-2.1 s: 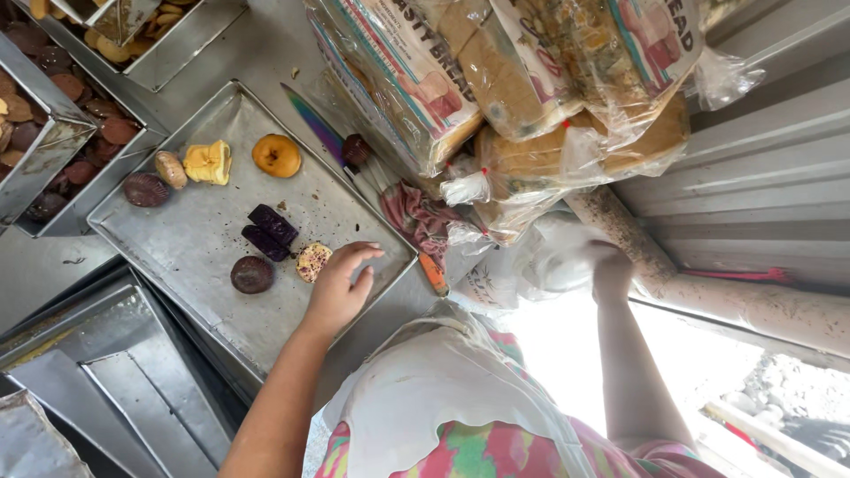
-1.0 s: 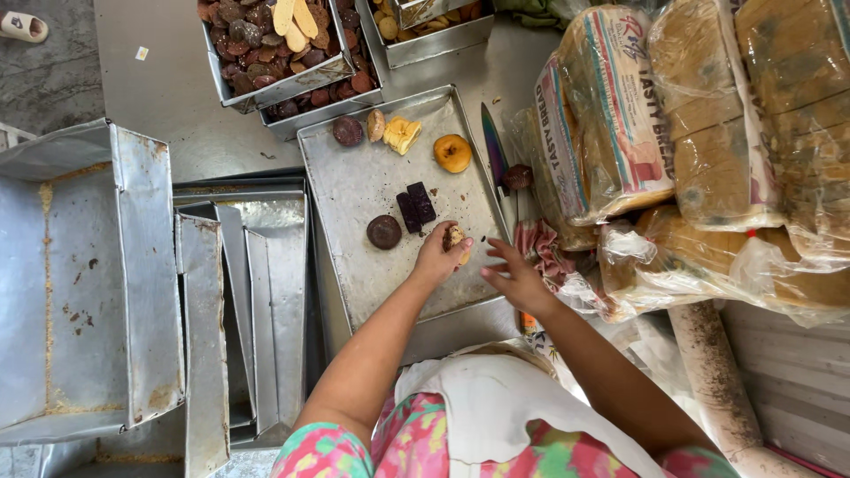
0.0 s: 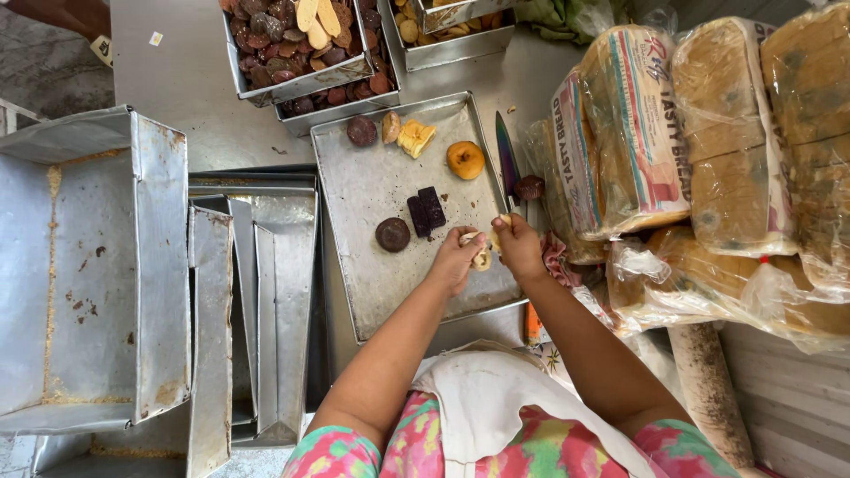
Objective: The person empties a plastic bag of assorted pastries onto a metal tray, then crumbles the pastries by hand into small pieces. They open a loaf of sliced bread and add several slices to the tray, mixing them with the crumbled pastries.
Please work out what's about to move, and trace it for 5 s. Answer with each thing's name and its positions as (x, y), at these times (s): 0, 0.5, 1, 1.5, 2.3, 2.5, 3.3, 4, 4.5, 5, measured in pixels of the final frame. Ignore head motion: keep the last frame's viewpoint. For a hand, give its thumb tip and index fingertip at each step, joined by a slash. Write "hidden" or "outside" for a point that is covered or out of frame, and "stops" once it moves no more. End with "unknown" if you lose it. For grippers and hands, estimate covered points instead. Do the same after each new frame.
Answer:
pale sprinkled pastry: (479, 250) (435, 245) (426, 253) (428, 250) (431, 241) stops
round chocolate muffin: (529, 187) (517, 188) (496, 218) (465, 262) (440, 256) (445, 261) (439, 260) (434, 270) (446, 270) (441, 277)
left hand: (479, 231)/(475, 228) (424, 221)/(431, 236) (432, 255)/(417, 247) (445, 271)/(425, 259) (447, 262)/(438, 240) (445, 265)/(439, 242) (432, 255)/(443, 246) (431, 275)/(434, 237) (442, 289)/(445, 252) (441, 300)/(446, 254)
right hand: (498, 219)/(495, 228) (507, 199)/(527, 171) (491, 231)/(500, 203) (463, 281)/(462, 244) (463, 258)/(464, 252) (470, 250)/(469, 247) (474, 254)/(473, 248) (462, 265)/(459, 253) (473, 250)/(470, 249) (502, 236)/(503, 231)

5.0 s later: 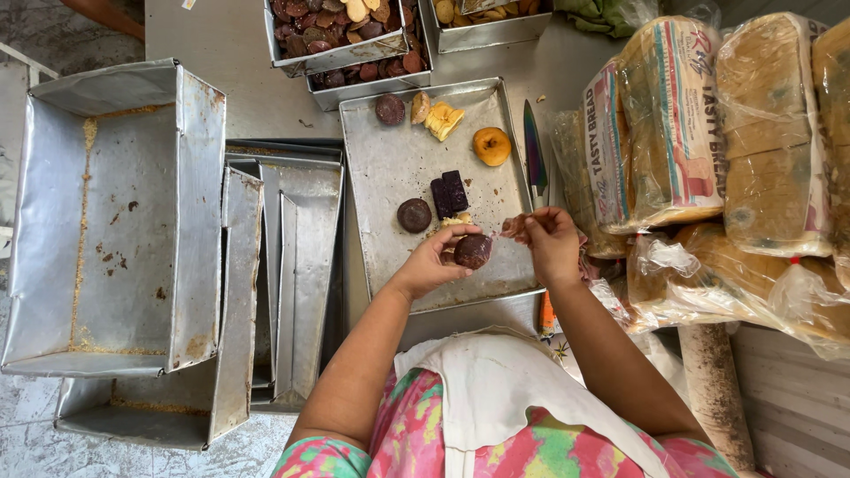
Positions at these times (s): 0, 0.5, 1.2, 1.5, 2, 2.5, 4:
round chocolate muffin: (471, 251) (475, 249) (477, 230) (487, 235) (466, 248) (461, 247) (451, 235)
brown-stained muffin liner: (513, 228) (503, 248) (589, 315) (710, 408) hidden hidden hidden
left hand: (469, 274)/(477, 229) (464, 268)/(484, 236) (478, 237)/(481, 218) (480, 223)/(494, 217) (468, 225)/(475, 233) (450, 226)/(461, 232) (440, 244)/(434, 223)
right hand: (530, 218)/(530, 214) (498, 242)/(496, 239) (610, 321)/(607, 317) (710, 409)/(714, 407) (584, 338)/(578, 327) (467, 253)/(464, 230) (455, 216)/(465, 217)

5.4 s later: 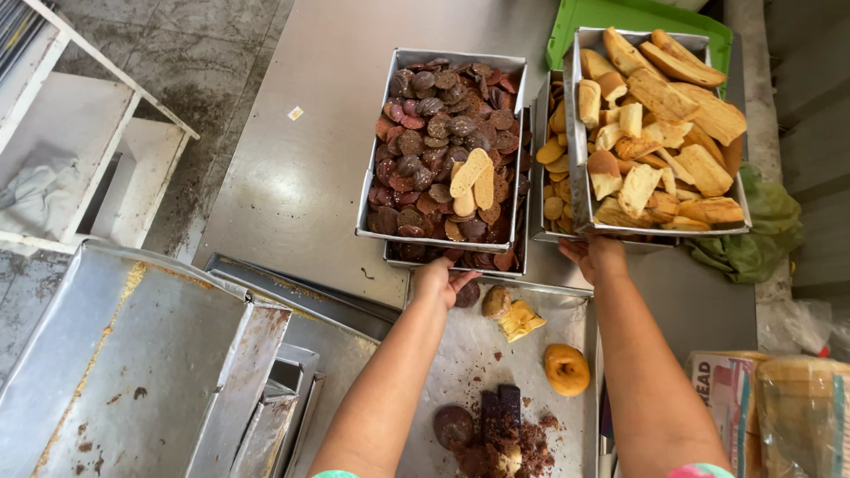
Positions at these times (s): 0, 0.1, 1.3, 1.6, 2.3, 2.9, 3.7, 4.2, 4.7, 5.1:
dark purple cake slice: (490, 413) (490, 413) (490, 413) (490, 413) (503, 417) (481, 453) (482, 457) outside (506, 463) hidden
dark purple cake slice: (510, 408) (510, 408) (510, 408) (510, 408) (510, 408) (528, 445) (519, 471) outside (529, 463) (526, 476)
stacked metal tins of chocolate cookies: (445, 153) (444, 149) (360, 111) stops
stacked metal tins of golden biscuits: (651, 133) (643, 131) (504, 139) stops
left hand: (449, 256)/(457, 255) (450, 255)/(458, 254) (374, 160)/(363, 167) (469, 285)/(469, 277) (485, 456)/(504, 413) outside/(482, 424) (487, 452)/(488, 434) (494, 447)/(485, 471) (523, 476)/(505, 452) outside
right hand: (589, 225)/(578, 223) (579, 224)/(572, 221) (460, 194)/(463, 191) (509, 318)/(508, 298) outside/(524, 474) outside/(533, 431) outside/(516, 459) (540, 474)/(515, 473) (559, 452)/(520, 455) (546, 457)/(507, 454)

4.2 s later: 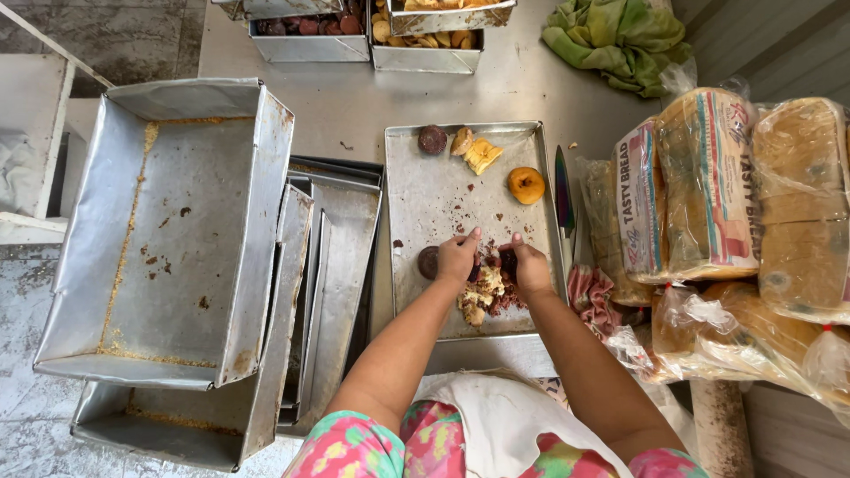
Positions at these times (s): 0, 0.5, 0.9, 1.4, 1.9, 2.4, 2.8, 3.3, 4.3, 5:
dark purple cake slice: (473, 266) (494, 253) hidden hidden hidden hidden (486, 250) (470, 242) stops
dark purple cake slice: (509, 262) (513, 259) (510, 251) (506, 249) (503, 246) (512, 261) (508, 263) (513, 259) (511, 245) (508, 244)
left hand: (478, 230)/(477, 254) (506, 249)/(491, 250) (523, 247)/(504, 241) (519, 235)/(514, 236) (496, 207)/(496, 227) (482, 227)/(467, 217) (481, 265)/(482, 235) (472, 233)/(472, 227) (484, 237)/(471, 223) (484, 237)/(468, 231)
right hand: (516, 235)/(500, 251) (529, 230)/(502, 246) (518, 225)/(491, 241) (526, 222)/(502, 235) (513, 227)/(499, 247) (517, 241)/(508, 250) (509, 253)/(504, 252) (507, 260)/(503, 257) (514, 246)/(510, 237) (509, 225)/(519, 230)

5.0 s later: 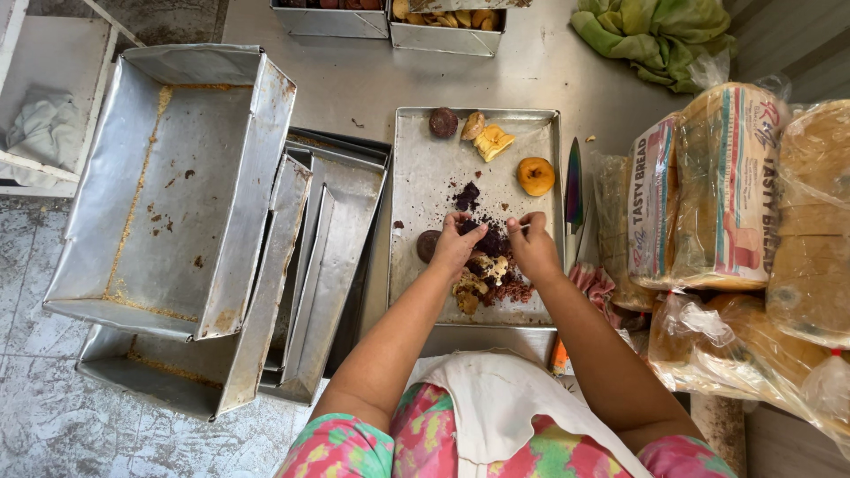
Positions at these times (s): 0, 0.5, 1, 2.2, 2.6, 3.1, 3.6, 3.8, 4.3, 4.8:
dark purple cake slice: (471, 231) (486, 235) (464, 223) (478, 238) (466, 234) (472, 241) (467, 235) (470, 235) (457, 248) hidden
dark purple cake slice: (509, 236) (498, 235) (493, 236) (501, 240) (494, 243) (495, 241) (484, 251) (488, 251) (485, 238) hidden
left hand: (484, 226)/(469, 219) (487, 206)/(489, 224) (476, 217)/(463, 210) (477, 220)/(460, 222) (474, 222)/(470, 231) (469, 226)/(466, 223) (475, 229)/(465, 221) (481, 227)/(465, 220) (456, 234)/(458, 213) (438, 250)/(428, 225)
right hand: (510, 217)/(522, 222) (504, 217)/(500, 228) (507, 228)/(501, 230) (511, 230)/(503, 239) (488, 248)/(488, 242) (496, 234)/(503, 256) (481, 254)/(477, 247) (481, 251)/(481, 256) (464, 269)/(480, 246) (462, 255)/(460, 246)

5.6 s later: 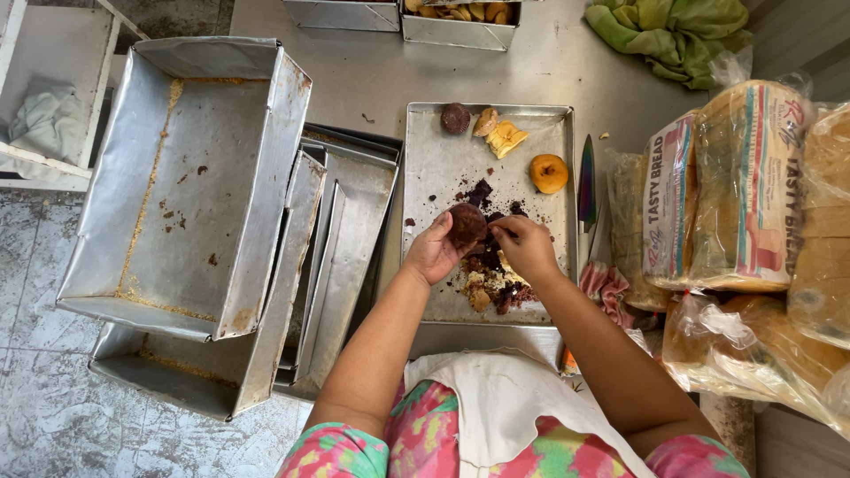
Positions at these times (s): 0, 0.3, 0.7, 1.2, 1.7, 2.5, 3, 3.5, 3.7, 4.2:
round chocolate muffin: (465, 223) (476, 219) (479, 223) (490, 228) (491, 228) (522, 239) (535, 257) (545, 236) (535, 241) (521, 258)
brown-stained muffin liner: hidden hidden hidden hidden hidden hidden (572, 250) (712, 417) (726, 467) (683, 434)
left hand: (448, 210)/(464, 204) (456, 213)/(468, 203) (479, 219)/(477, 210) (485, 218)/(486, 214) (507, 233)/(495, 210) (522, 261)/(518, 208) (524, 278)/(550, 217) (547, 228)/(553, 213) (543, 229)/(542, 221) (528, 221)/(528, 235)
right hand: (494, 231)/(495, 228) (497, 230)/(500, 217) (495, 233)/(500, 219) (516, 220)/(513, 221) (519, 227)/(516, 226) (535, 244)/(538, 227) (580, 241)/(576, 239) (716, 412)/(717, 401) (728, 463)/(732, 457) (526, 313)/(552, 266)

